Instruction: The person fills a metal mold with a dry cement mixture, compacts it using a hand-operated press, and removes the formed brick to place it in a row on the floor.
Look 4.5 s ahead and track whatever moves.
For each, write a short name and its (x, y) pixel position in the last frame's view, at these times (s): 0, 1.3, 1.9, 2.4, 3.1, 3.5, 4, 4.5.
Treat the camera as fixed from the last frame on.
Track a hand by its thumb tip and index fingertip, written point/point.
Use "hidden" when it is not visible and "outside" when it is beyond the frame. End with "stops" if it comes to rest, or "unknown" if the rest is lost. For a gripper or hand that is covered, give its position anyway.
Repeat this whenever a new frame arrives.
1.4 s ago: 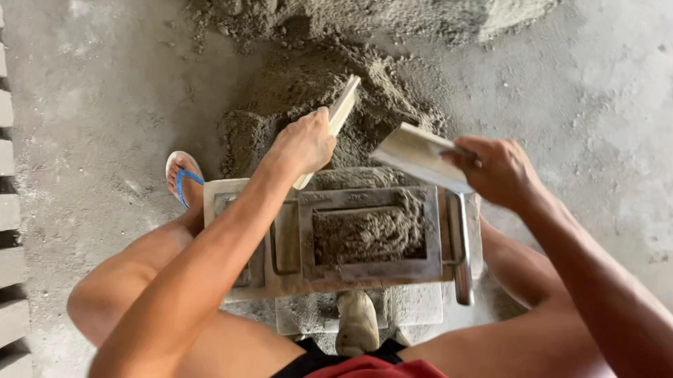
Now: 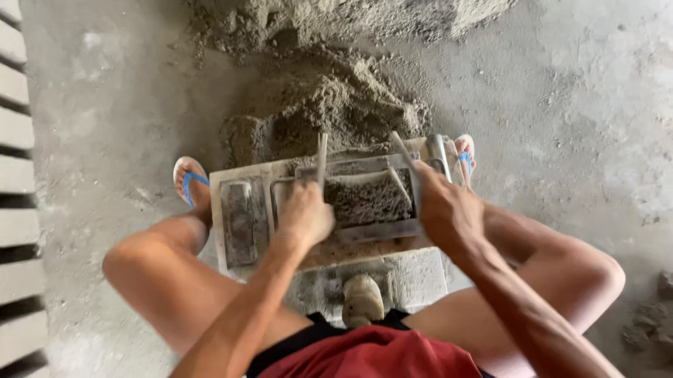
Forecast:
pale rectangular scraper panel: (321, 173) (312, 166) (257, 189) (313, 112) (330, 129) stops
pale rectangular scraper panel: (405, 160) (420, 188) (469, 203) (461, 108) (348, 108) stops
wooden tamper block with handle: hidden hidden hidden hidden hidden hidden (167, 364) (202, 337)
left hand: (327, 217)/(319, 205) (320, 209)/(310, 192) (258, 210)/(252, 193) (310, 88)/(310, 86) (283, 181)/(280, 191) (275, 190)/(272, 193) (116, 271)/(121, 258) (221, 324)/(193, 329)
right hand: (424, 207)/(412, 187) (450, 216)/(420, 200) (485, 203)/(491, 221) (454, 95)/(458, 110) (455, 164)/(452, 168) (459, 171)/(452, 174) (156, 207)/(190, 211) (161, 322)/(164, 313)

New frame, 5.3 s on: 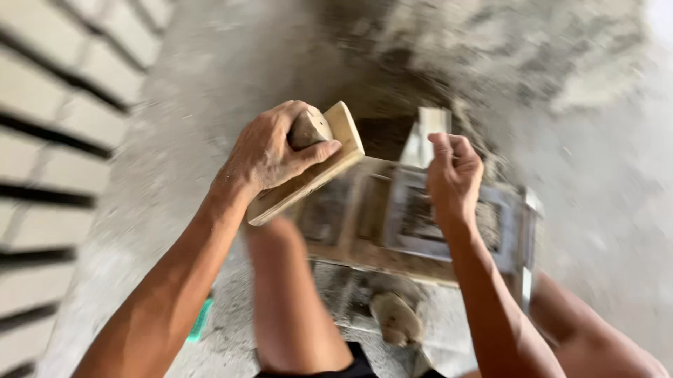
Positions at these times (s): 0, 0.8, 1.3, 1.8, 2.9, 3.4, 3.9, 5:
steel pipe: (527, 252) (524, 273) (603, 263) (506, 269) (542, 219) (484, 261) (495, 240) (480, 234)
wooden tamper block with handle: (305, 160) (471, 218) (461, 217) (451, 213) (431, 209) (435, 213) (428, 219) (407, 222)
left hand: (336, 159)/(317, 132) (514, 247)/(497, 216) (500, 241)/(492, 217) (427, 253)/(433, 191) (405, 247)/(416, 193) (407, 250)/(418, 198) (408, 251)/(417, 197) (437, 241)/(428, 209)
right hand: (439, 149)/(430, 149) (514, 289)/(519, 292) (602, 245)/(573, 268) (498, 240)/(487, 264) (492, 234)/(479, 263) (481, 239)/(463, 262) (490, 240)/(475, 264) (493, 248)/(489, 255)

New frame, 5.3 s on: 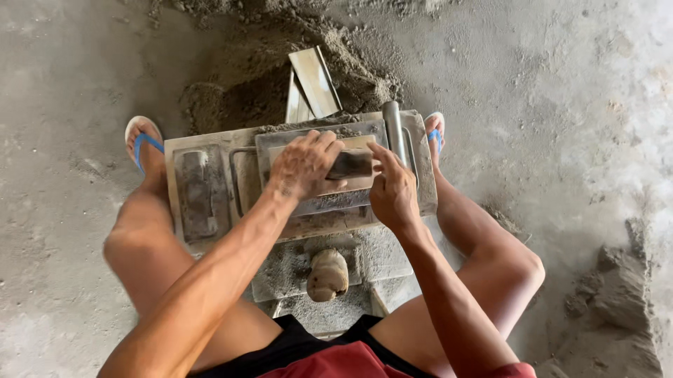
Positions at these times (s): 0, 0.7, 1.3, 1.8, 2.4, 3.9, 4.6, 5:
wooden tamper block with handle: (328, 165) (76, 256) (182, 295) stops
flat metal screed plate: hidden hidden hidden hidden hidden (580, 327) (392, 206) (399, 156)
left hand: (341, 188)/(335, 159) (89, 274)/(50, 254) (103, 197)/(84, 182) (341, 195)/(352, 174) (446, 162)/(440, 132) (627, 291)/(604, 271) (286, 183)/(282, 161) (276, 191)/(275, 165)
right hand: (385, 183)/(369, 154) (69, 259)/(29, 249) (89, 233)/(58, 219) (357, 178)/(363, 149) (539, 183)/(561, 164) (554, 341)/(559, 343) (390, 228)/(403, 216) (415, 179)/(419, 175)

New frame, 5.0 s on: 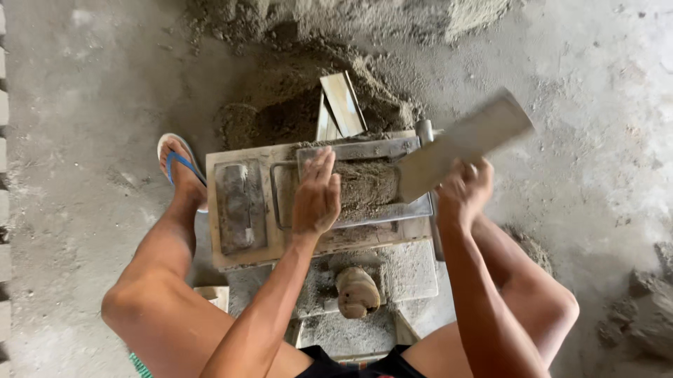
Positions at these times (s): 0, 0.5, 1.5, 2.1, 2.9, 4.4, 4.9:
flat metal screed plate: (463, 145) (362, 195) (419, 151) (368, 168) (437, 167) (357, 197) (488, 180)
left hand: (335, 181)/(333, 156) (312, 174)/(309, 150) (328, 170)/(325, 147) (236, 175)/(247, 161) (338, 167)/(334, 145) (291, 178)/(297, 152) (432, 165)/(436, 156)
right hand: (475, 168)/(479, 164) (361, 194)/(382, 176) (419, 158)/(426, 151) (360, 172)/(377, 171) (439, 166)/(456, 156) (354, 198)/(376, 185) (500, 190)/(521, 173)

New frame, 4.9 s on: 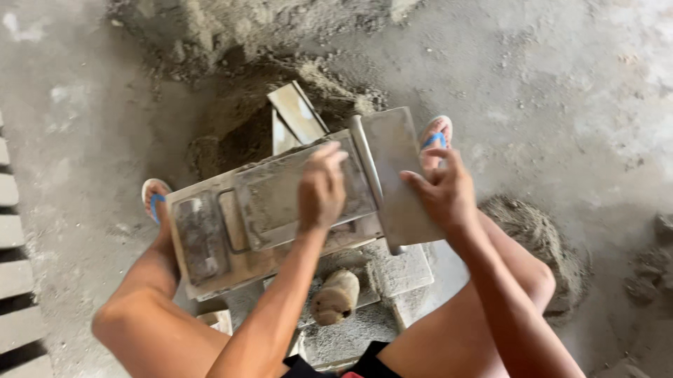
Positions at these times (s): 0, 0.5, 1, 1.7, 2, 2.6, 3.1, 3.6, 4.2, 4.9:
steel pipe: (374, 184) (374, 184) (374, 184) (374, 184) (374, 184) (381, 187) (385, 202) (322, 163) (302, 219) (300, 192)
dark press lid with handle: (200, 237) (200, 237) (200, 237) (200, 237) (195, 240) (311, 193) (311, 192) (304, 195) (300, 204) (298, 200)
flat metal screed plate: (402, 176) (595, 237) (573, 252) stops
left hand: (339, 175)/(345, 164) (578, 223)/(576, 209) (479, 183)/(484, 172) (204, 227)/(177, 242) (198, 226)/(178, 239) (327, 209)/(310, 185) (330, 207)/(315, 174) (319, 218)/(296, 179) (289, 240)/(267, 191) (290, 240)/(266, 190)
right hand: (411, 185)/(435, 162) (626, 242)/(631, 240) (536, 190)/(530, 198) (264, 227)/(255, 209) (378, 193)/(385, 180) (398, 192)/(396, 197) (402, 200)/(406, 191) (309, 171)/(317, 166) (289, 204)/(302, 216) (286, 196)/(303, 215)

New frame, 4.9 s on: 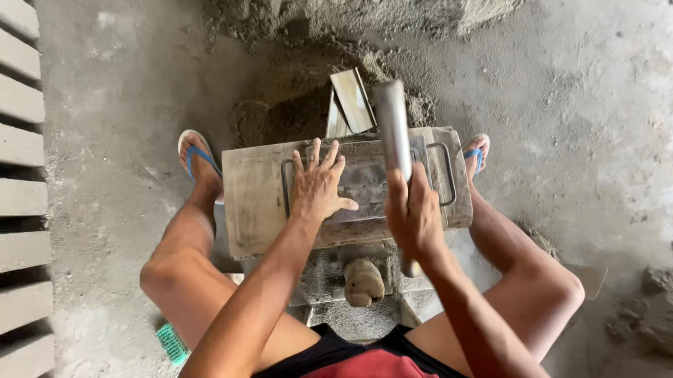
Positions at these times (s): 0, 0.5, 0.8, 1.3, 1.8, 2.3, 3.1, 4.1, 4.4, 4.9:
metal brick mold with handles: (363, 184) (363, 184) (363, 184) (363, 184) (363, 184) (365, 190) (378, 221) (389, 300) (373, 279) (364, 265)
steel pipe: (400, 176) (389, 209) (401, 207) (393, 207) (396, 219) (465, 185) (449, 186) stops
dark press lid with handle: (360, 183) (362, 185) (363, 183) (365, 183) (365, 179) (367, 187) (378, 221) (389, 306) (382, 308) (382, 308)
molded cement brick: hidden hidden hidden hidden hidden hidden hidden (387, 265) (376, 287) (376, 287)
left hand: (358, 218)/(343, 168) (358, 216)/(344, 168) (360, 215)/(344, 167) (359, 215)/(342, 166) (363, 212)/(343, 167) (296, 158)/(291, 162) (297, 200)/(300, 211) (307, 274)/(310, 288) (306, 269)/(311, 279) (304, 268)/(304, 282)
right hand: (389, 177)/(390, 197) (381, 187)/(381, 213) (396, 189)/(389, 213) (387, 193)/(386, 215) (390, 202)/(387, 226) (470, 166)/(465, 180) (441, 168)/(440, 166) (475, 265)/(465, 276) (450, 268)/(438, 274) (438, 264)/(436, 267)

